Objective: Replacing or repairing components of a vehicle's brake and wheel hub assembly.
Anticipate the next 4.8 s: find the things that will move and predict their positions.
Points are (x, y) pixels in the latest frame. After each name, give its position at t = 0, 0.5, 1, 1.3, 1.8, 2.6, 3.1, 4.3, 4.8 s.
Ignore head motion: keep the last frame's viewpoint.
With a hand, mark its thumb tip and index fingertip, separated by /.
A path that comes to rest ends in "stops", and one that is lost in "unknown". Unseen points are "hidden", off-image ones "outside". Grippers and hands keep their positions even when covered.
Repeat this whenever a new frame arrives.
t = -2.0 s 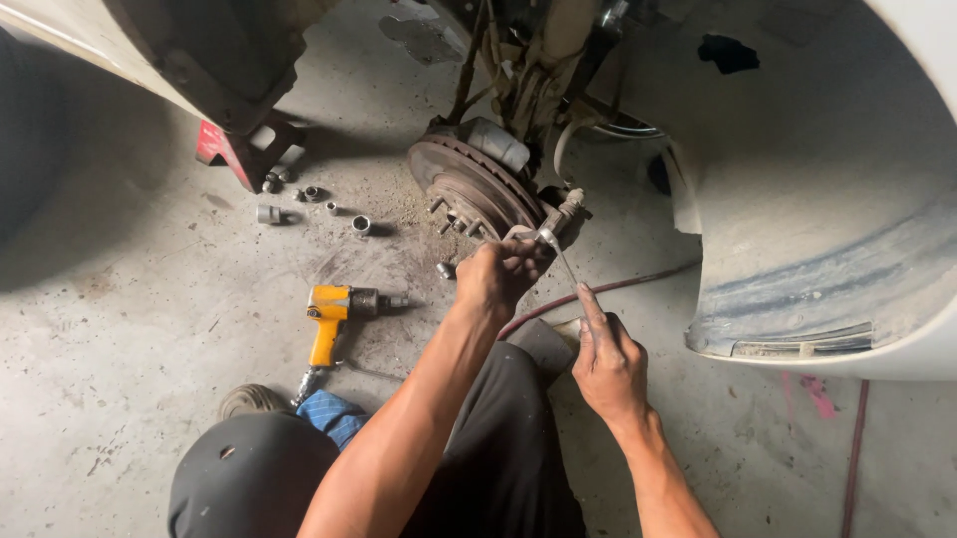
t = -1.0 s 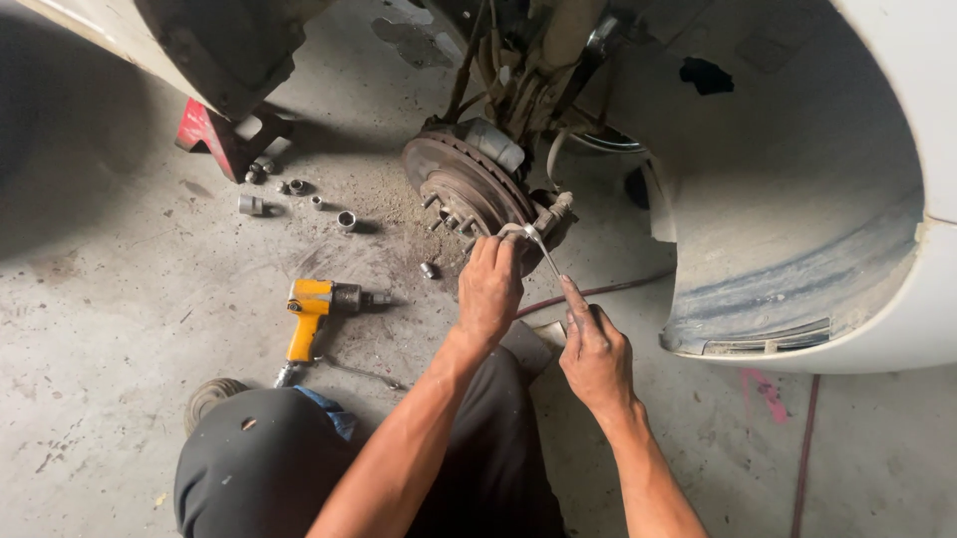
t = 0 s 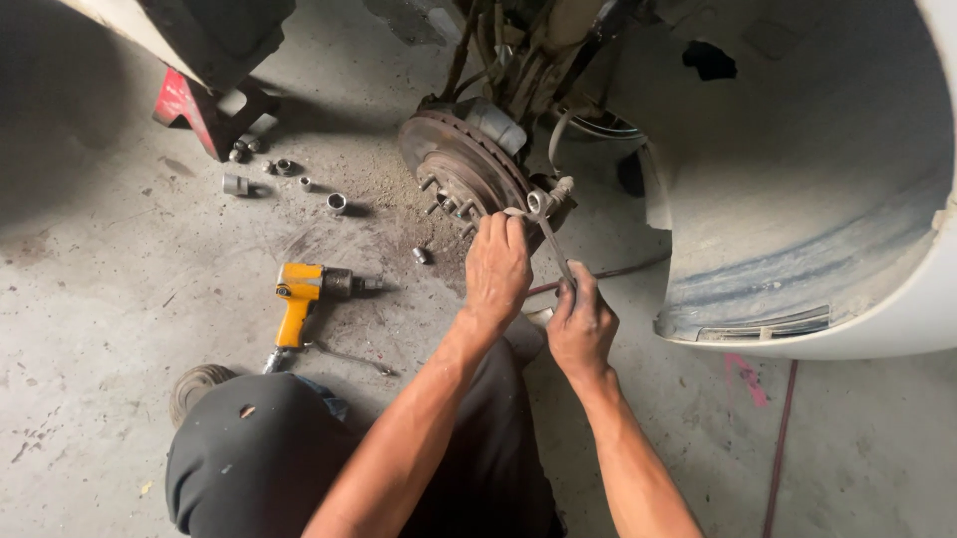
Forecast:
steel combination wrench: (558, 251) (564, 259) (570, 256) (570, 253) (577, 260) (566, 262) (568, 270) (567, 257) (611, 231)
left hand: (515, 243)/(516, 225) (519, 238)/(519, 224) (515, 240)/(517, 221) (514, 240)/(516, 224) (520, 236)/(516, 228) (525, 235)/(524, 226) (525, 238)/(523, 231) (528, 243)/(522, 235) (394, 99)/(392, 88)
right hand: (568, 286)/(578, 263) (583, 299)/(584, 261) (601, 295)/(588, 255) (598, 295)/(584, 256) (591, 298)/(590, 263) (589, 299)/(579, 262) (592, 305)/(586, 268) (596, 302)/(583, 260) (591, 252)/(594, 252)

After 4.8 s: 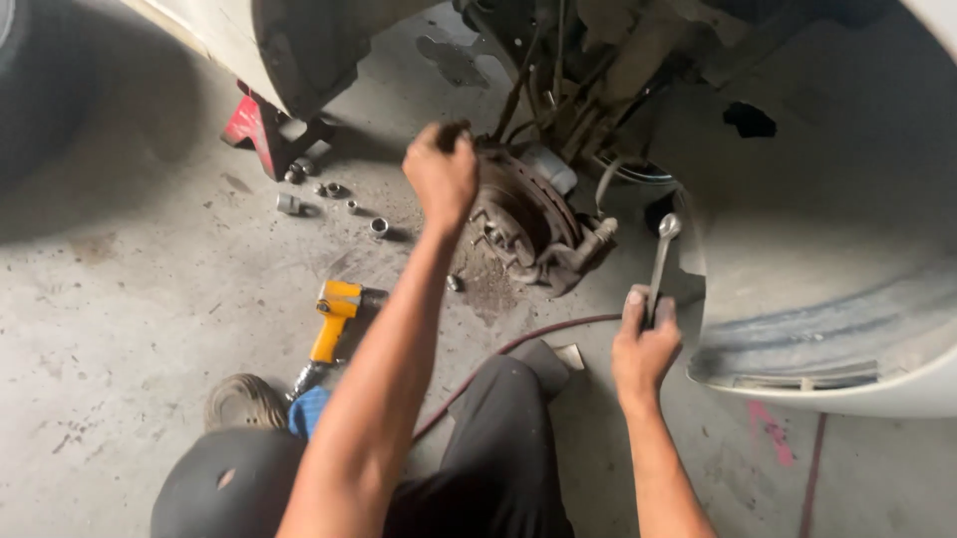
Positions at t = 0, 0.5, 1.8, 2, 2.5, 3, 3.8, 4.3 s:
steel combination wrench: (658, 273) (614, 171) (622, 172) (621, 173) (617, 169) (613, 171) stops
rusty brake rotor and hub assembly: (520, 206) (506, 196) stops
left hand: (464, 139)/(463, 129) (465, 129)/(472, 129) (503, 123)/(510, 121) (493, 129)/(499, 129) (482, 136)/(490, 132) (488, 139)/(489, 142) (499, 128)/(517, 127) (500, 141)/(514, 140)
right hand: (638, 291)/(640, 292) (599, 186)/(607, 193) (601, 187)/(608, 190) (601, 187)/(605, 196) (598, 186)/(600, 195) stops

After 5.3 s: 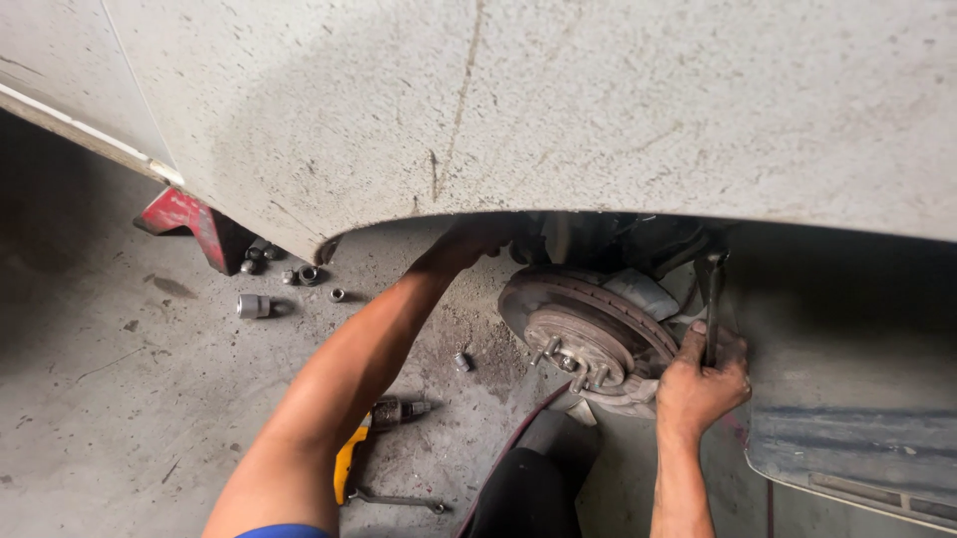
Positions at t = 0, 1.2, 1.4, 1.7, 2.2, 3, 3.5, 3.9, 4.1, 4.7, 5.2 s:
steel combination wrench: (713, 303) (694, 302) (680, 305) (758, 340) (689, 329) (424, 385) stops
steel axle nut: (308, 275) (308, 275) (308, 275) (308, 275) (308, 275) (308, 275) (308, 275) (308, 275) (308, 275) (393, 327) (472, 376)
rusty brake rotor and hub assembly: (585, 329) (595, 335) (598, 336) (612, 339) (601, 340) (589, 334) stops
left hand: (523, 221)/(529, 228) (561, 235)/(554, 232) (561, 247)/(550, 230) (556, 250)/(543, 236) (603, 253)/(565, 241) (554, 258)/(540, 252) (385, 310)/(370, 296) (278, 264)/(271, 252) (264, 251)/(257, 233) (323, 282)/(330, 269) (472, 393)/(472, 378)
right hand: (698, 326)/(706, 331) (699, 327)/(707, 331) (704, 329)/(713, 333) (755, 351)/(729, 353) (721, 411)/(706, 393) (689, 384)/(672, 354) (550, 358)/(555, 347) (391, 368)/(400, 351) (311, 397)/(312, 389) (332, 445)/(332, 436) (463, 392)/(492, 376)

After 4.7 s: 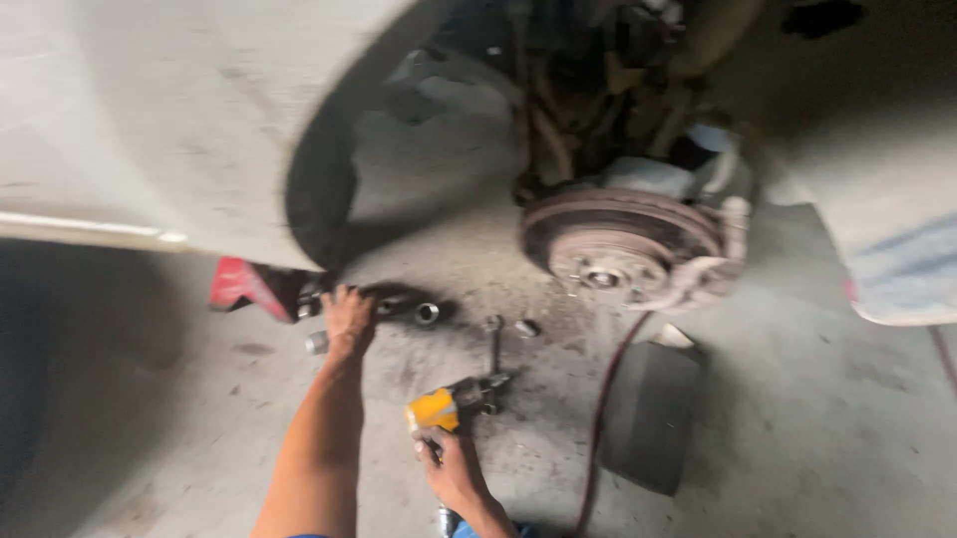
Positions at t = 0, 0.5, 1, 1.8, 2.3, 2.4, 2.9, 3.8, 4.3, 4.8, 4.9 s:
steel axle nut: (442, 320) (529, 338) (626, 332) (597, 288) stops
left hand: (370, 305)/(372, 293) (525, 349)/(522, 336) (604, 297)/(567, 300) (479, 286)/(470, 286) (450, 304)/(439, 306) (449, 304)/(440, 306) (449, 308)/(439, 309) (452, 309)/(432, 308) (373, 296)/(362, 302) (427, 322)/(417, 322) (474, 362)/(455, 357)
right hand: (424, 442)/(422, 435) (515, 351)/(536, 326) (617, 340)/(643, 333) (584, 293)/(615, 292) (582, 296)/(612, 294) (580, 290)/(607, 294) (579, 288)/(619, 294) (615, 284)/(580, 298) (622, 290)/(575, 295) (617, 287)/(577, 294) (613, 285)/(581, 294)

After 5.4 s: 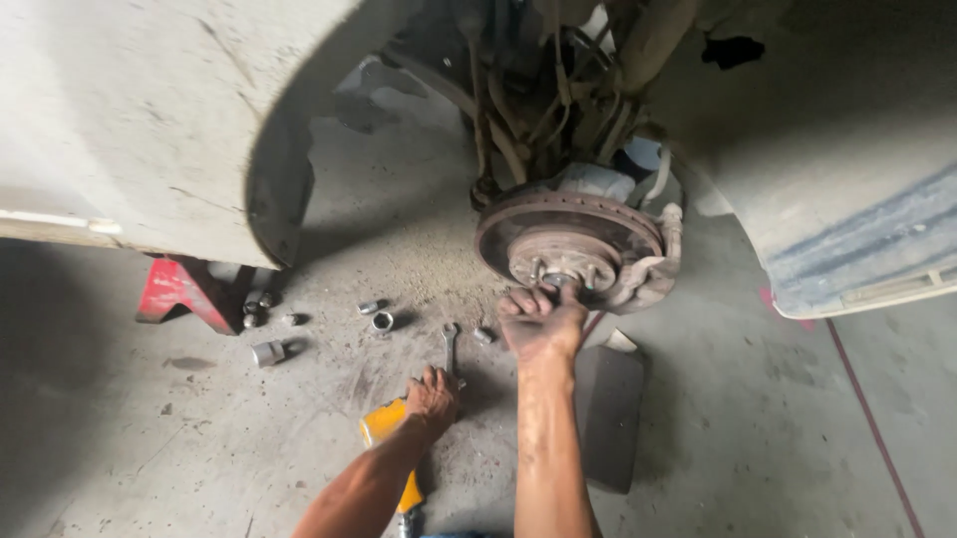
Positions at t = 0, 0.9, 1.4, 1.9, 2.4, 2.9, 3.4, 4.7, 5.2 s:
yellow pneumatic impact wrench: (386, 426) (352, 461) (381, 459) (564, 436) (527, 453) (444, 413) (469, 430) (513, 455) (541, 409)
large silver socket: (269, 354) (269, 354) (299, 367) (521, 334) (518, 339) hidden hidden (526, 338) (575, 303)
left hand: (450, 402)/(446, 379) (347, 334)/(342, 336) (316, 350)/(308, 357) (512, 304)/(522, 313) (531, 326)/(511, 334) (415, 329)/(422, 346) (438, 325)/(437, 341) (537, 327)/(523, 330) (560, 303)/(571, 319)
right hand: (575, 279)/(549, 286) (368, 516)/(387, 468) (383, 490)/(395, 464) (522, 465)/(519, 438) (484, 470)/(488, 461) (444, 473)/(476, 425) (442, 474)/(502, 431) (460, 466)/(471, 441) (495, 432)/(511, 410)

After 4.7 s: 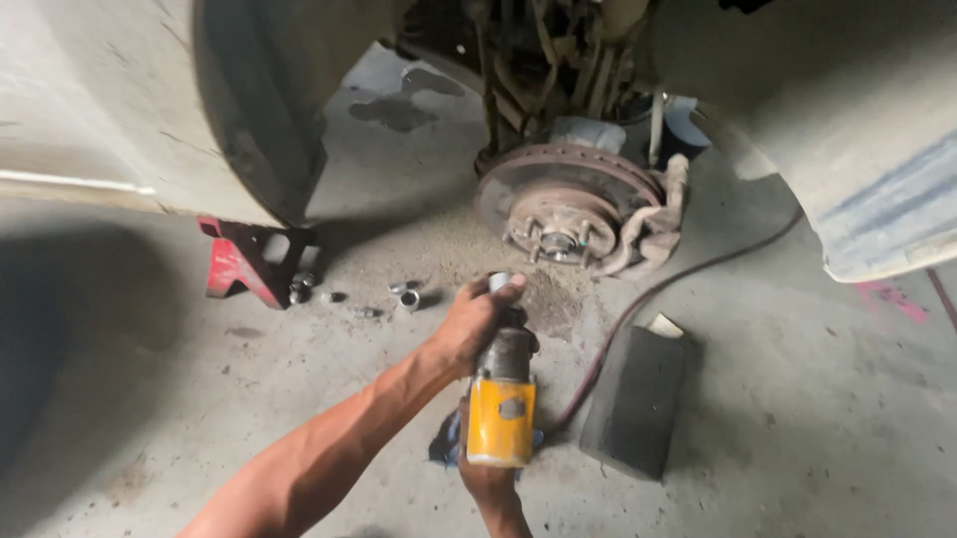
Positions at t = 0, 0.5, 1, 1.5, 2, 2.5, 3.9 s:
yellow pneumatic impact wrench: (502, 408) (537, 369) (531, 354) (532, 352) (536, 347) stops
large silver socket: (501, 284) (556, 255) (553, 249) stops
left hand: (517, 277)/(512, 285) (547, 258)/(563, 276) (550, 251)/(565, 263) (545, 249)/(564, 262) (535, 248)/(558, 265) (539, 250)/(557, 266) (541, 248)/(566, 264)
right hand: (457, 421)/(466, 396) (498, 395)/(514, 373) (513, 378)/(542, 357) (516, 375)/(544, 347) (518, 371)/(542, 341) (516, 370)/(537, 349) (505, 376)/(528, 344)

